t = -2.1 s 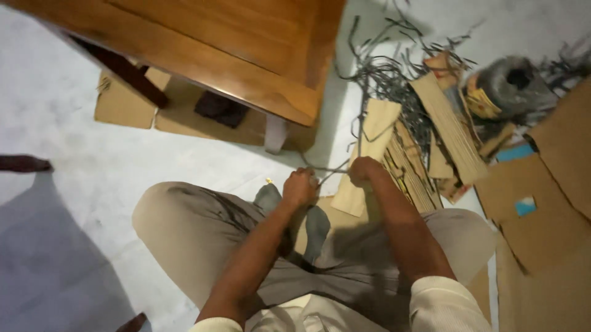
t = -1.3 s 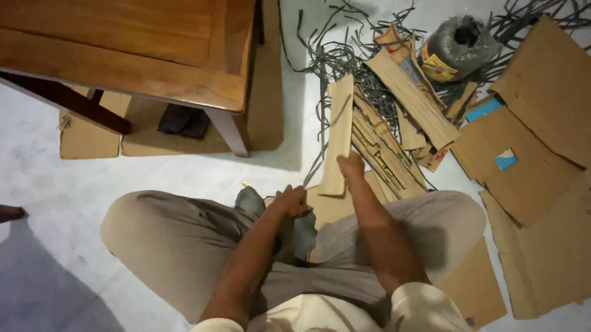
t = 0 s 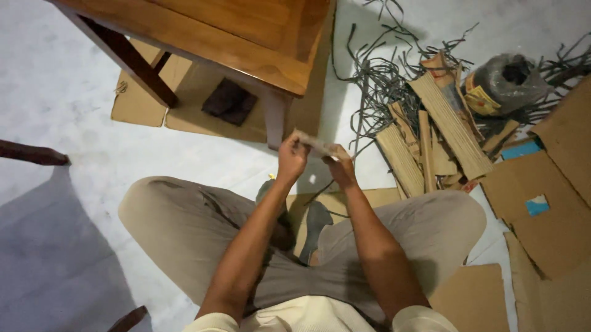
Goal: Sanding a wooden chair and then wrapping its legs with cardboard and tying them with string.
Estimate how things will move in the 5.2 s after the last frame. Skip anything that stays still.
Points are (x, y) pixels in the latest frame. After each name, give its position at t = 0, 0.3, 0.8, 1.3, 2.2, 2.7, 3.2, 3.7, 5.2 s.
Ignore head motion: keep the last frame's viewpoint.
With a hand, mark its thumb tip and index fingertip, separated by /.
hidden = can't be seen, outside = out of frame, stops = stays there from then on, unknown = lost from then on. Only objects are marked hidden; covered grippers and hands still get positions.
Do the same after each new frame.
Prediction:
corrugated cardboard strip: (315, 145) (284, 125) (269, 113) (268, 113) (271, 112) (266, 120) (260, 127) stops
ribbed cardboard piece: (400, 160) (400, 160) (400, 160) (400, 160) (400, 160) (400, 160) (400, 160) (408, 159) (387, 189)
left hand: (308, 143)/(308, 142) (277, 128)/(277, 124) (267, 129)/(249, 115) (276, 120)/(267, 106) (279, 133)/(268, 119) (282, 143)/(253, 127) (288, 168)/(273, 161) (312, 188)/(307, 181) (314, 184)/(309, 184)
right hand: (325, 157)/(325, 148) (296, 142)/(310, 117) (279, 121)/(283, 102) (273, 126)/(281, 106) (275, 128)/(290, 104) (281, 136)/(301, 110) (330, 153)/(340, 142) (379, 177)/(385, 174) (333, 169)/(331, 166)

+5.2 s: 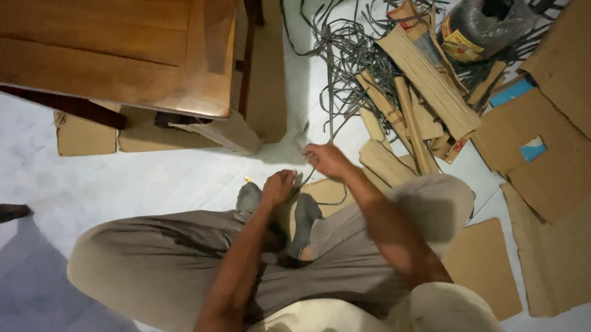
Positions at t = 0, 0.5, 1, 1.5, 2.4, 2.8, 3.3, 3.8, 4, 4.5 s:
corrugated cardboard strip: (226, 134) (226, 134) (226, 134) (226, 134) (221, 113) (219, 119) (213, 145) (208, 150) (201, 145) (190, 139)
short black string: (305, 153) (281, 161) (262, 158) (287, 127) (246, 104) (223, 133) (205, 137) (186, 140) (187, 147) (198, 145)
left hand: (295, 174)/(292, 174) (263, 160)/(267, 161) (239, 161)/(244, 167) (220, 162)/(162, 162) (221, 139)/(195, 126) (226, 140)/(207, 129) (172, 143)/(172, 114) (169, 141)/(174, 136) (183, 153)/(187, 149) (190, 152)/(193, 151)
right hand: (308, 157)/(306, 153) (299, 169)/(301, 167) (288, 161)/(287, 163) (294, 133)/(297, 137) (250, 112)/(246, 110) (219, 139)/(212, 124) (196, 157)/(198, 127) (202, 152)/(205, 129) (196, 151)/(198, 127) (221, 143)/(217, 132)

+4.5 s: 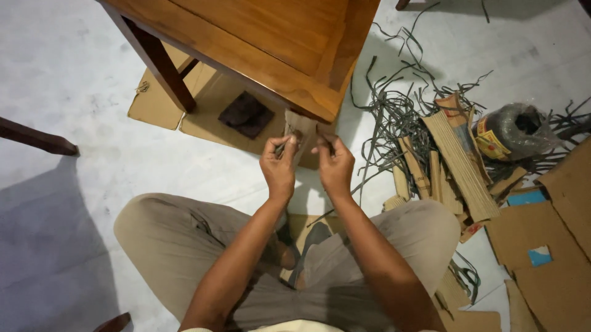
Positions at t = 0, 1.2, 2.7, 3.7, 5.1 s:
left hand: (292, 140)/(292, 141) (314, 163)/(312, 157) (296, 149)/(298, 147) (299, 151)/(297, 141) (300, 153)/(299, 149)
right hand: (320, 143)/(318, 135) (312, 144)/(310, 142) (310, 149)/(309, 142) (309, 150)/(306, 144) (312, 146)/(310, 139)

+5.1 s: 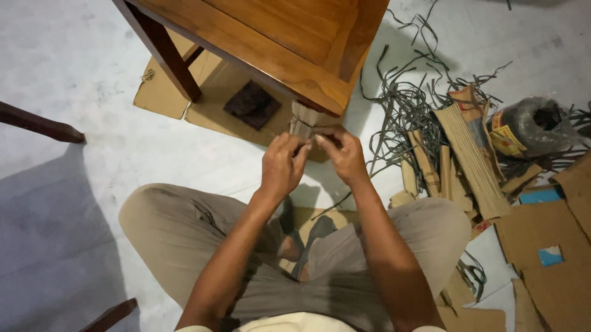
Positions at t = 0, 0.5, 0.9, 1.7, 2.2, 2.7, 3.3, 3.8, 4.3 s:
left hand: (307, 147)/(305, 143) (295, 129)/(304, 128) (306, 131)/(304, 129) (310, 135)/(305, 131) (310, 137)/(307, 130) (308, 133)/(307, 132) (305, 126)/(300, 127) (314, 138)/(304, 137) (311, 158)/(304, 160)
right hand: (319, 139)/(317, 132) (317, 137)/(316, 130) (316, 138)/(316, 131) (318, 138)/(317, 133) (316, 138)/(315, 133) (315, 139)/(313, 135) (324, 145)/(325, 145) (314, 156)/(317, 151) (333, 174)/(332, 167)

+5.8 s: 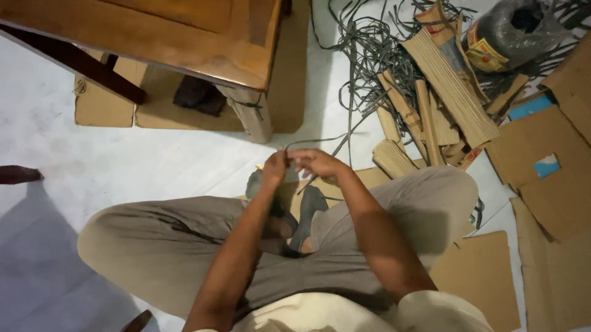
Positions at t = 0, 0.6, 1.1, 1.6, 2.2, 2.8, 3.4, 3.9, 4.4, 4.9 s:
short black string: (305, 142) (302, 148) (281, 103) (276, 104) (229, 116) (263, 147) (265, 148) (266, 144) (262, 148) (256, 146)
left hand: (282, 150)/(287, 156) (290, 155)/(293, 156) (217, 130)/(209, 123) (228, 129)/(229, 99) (216, 129)/(214, 129) (257, 143)/(260, 142) (261, 144)/(264, 141) (261, 145)/(264, 139) (265, 155)/(265, 149) (249, 144)/(256, 145)
right hand: (299, 159)/(292, 154) (308, 137)/(299, 140) (289, 110)/(281, 105) (274, 102)/(263, 87) (279, 105)/(273, 96) (270, 150)/(270, 147) (271, 155)/(271, 152) (270, 149)/(269, 145) (266, 148)/(261, 142) (260, 153)/(257, 148)

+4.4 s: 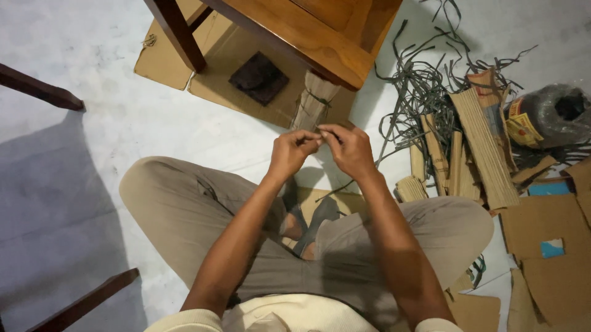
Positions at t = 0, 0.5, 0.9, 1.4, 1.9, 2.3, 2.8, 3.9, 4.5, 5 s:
short black string: (319, 134) (314, 130) (315, 126) (314, 127) (314, 120) stops
left hand: (318, 141)/(318, 137) (306, 127)/(310, 131) (296, 118)/(309, 123) (312, 133)/(312, 123) (305, 131)/(301, 127) (300, 127)/(296, 124) (298, 122)/(295, 121) (311, 128)/(311, 127) (313, 120)/(313, 118) (313, 118)/(310, 118)
right hand: (326, 133)/(323, 127) (321, 134)/(321, 129) (322, 128)/(321, 125) (321, 131)/(319, 127) (331, 127)/(330, 122) (339, 120)/(338, 117) (345, 121)/(342, 116) (321, 128)/(319, 119) (321, 128)/(322, 122) (321, 123)/(325, 121)

